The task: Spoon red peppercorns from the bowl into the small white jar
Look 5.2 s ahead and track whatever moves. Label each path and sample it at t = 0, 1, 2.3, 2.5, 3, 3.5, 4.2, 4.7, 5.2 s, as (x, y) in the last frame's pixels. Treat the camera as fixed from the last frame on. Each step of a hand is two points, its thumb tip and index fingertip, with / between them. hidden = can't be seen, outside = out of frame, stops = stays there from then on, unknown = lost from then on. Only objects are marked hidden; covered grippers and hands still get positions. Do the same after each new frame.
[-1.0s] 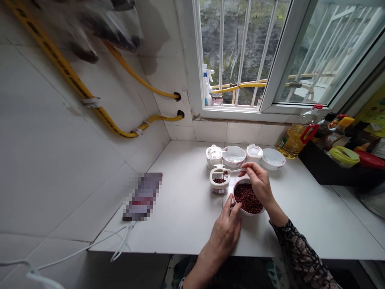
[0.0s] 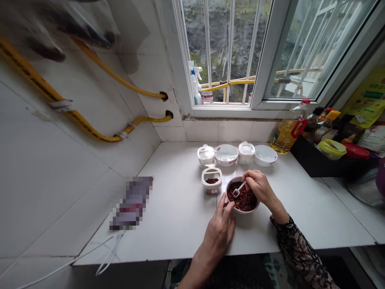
small white plastic spoon: (239, 189) (230, 172) (239, 184) (239, 184) (239, 183) (219, 177) (239, 186) stops
right hand: (246, 178)/(243, 184) (244, 166)/(239, 168) (248, 175)/(245, 178) (248, 175)/(245, 177) (248, 173)/(245, 176) (232, 178)/(225, 180) (248, 176)/(244, 180) (249, 176)/(245, 179) (251, 174)/(247, 177)

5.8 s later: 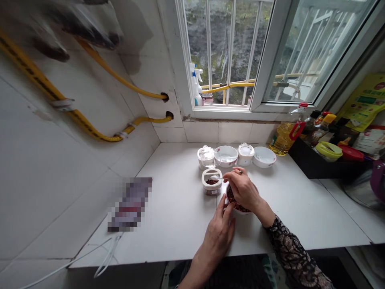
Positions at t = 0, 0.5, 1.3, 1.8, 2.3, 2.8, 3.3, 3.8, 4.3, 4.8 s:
small white plastic spoon: (218, 178) (234, 190) (238, 191) (239, 188) (235, 178) (234, 177) (239, 190) (240, 188) (232, 175) (233, 177)
right hand: (229, 179)/(222, 182) (241, 181)/(238, 187) (244, 181)/(242, 186) (248, 178)/(244, 182) (245, 171)/(242, 173) (246, 172)/(241, 175) (245, 181)/(242, 185) (248, 178)/(245, 181) (245, 169)/(241, 171) (244, 172)/(239, 175)

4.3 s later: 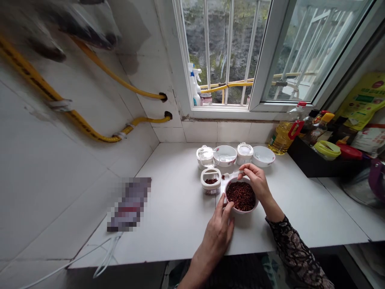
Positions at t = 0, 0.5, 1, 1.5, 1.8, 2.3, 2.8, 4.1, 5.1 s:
small white plastic spoon: (231, 174) (232, 177) (235, 187) (236, 189) (237, 189) (238, 186) (217, 178) (239, 187) (238, 183)
right hand: (244, 168)/(240, 170) (243, 172)/(238, 175) (243, 179)/(239, 182) (242, 180)/(240, 184) (244, 179)/(241, 181) (247, 176)/(243, 178) (228, 178)/(222, 181) (248, 177)/(244, 180) (245, 175)/(241, 181)

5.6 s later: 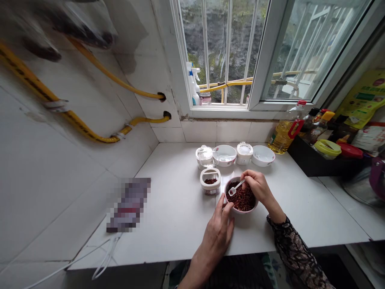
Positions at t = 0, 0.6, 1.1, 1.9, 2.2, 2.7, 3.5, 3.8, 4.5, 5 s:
small white plastic spoon: (236, 187) (232, 178) (226, 175) (237, 187) (236, 186) (225, 172) (233, 192) (237, 188) (236, 182) (219, 178)
right hand: (245, 178)/(240, 182) (242, 170)/(239, 172) (238, 174)/(232, 176) (245, 177)/(241, 180) (246, 176)/(242, 179) (239, 167)/(234, 169) (239, 182)/(236, 188) (245, 178)/(241, 181) (246, 173)/(243, 175) (228, 177)/(223, 179)

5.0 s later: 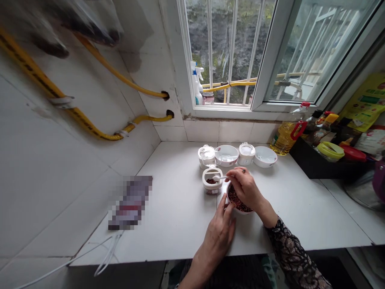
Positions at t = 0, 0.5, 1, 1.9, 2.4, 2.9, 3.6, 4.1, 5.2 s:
small white plastic spoon: (221, 178) (245, 183) (242, 186) (235, 179) (237, 174) (241, 186) (241, 186) (227, 170) (241, 187)
right hand: (230, 177)/(226, 179) (249, 174)/(245, 179) (250, 174)/(248, 178) (245, 167)/(243, 169) (247, 168)/(242, 171) (248, 176)/(244, 180) (249, 175)/(246, 178) (239, 168)/(234, 169) (247, 175)/(244, 179)

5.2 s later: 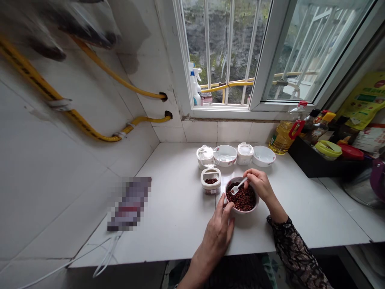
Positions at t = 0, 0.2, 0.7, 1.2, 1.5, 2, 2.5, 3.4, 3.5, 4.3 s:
small white plastic spoon: (239, 186) (235, 190) (238, 187) (228, 174) (217, 176) (233, 189) (238, 187) (236, 192) (237, 192) (226, 172)
right hand: (245, 174)/(242, 178) (240, 179)/(238, 184) (245, 176)/(242, 179) (240, 164)/(236, 166) (227, 173)/(221, 176) (237, 177)/(236, 184) (242, 175)/(240, 180) (240, 182)/(239, 186) (242, 180)/(240, 184) (238, 167)/(233, 169)

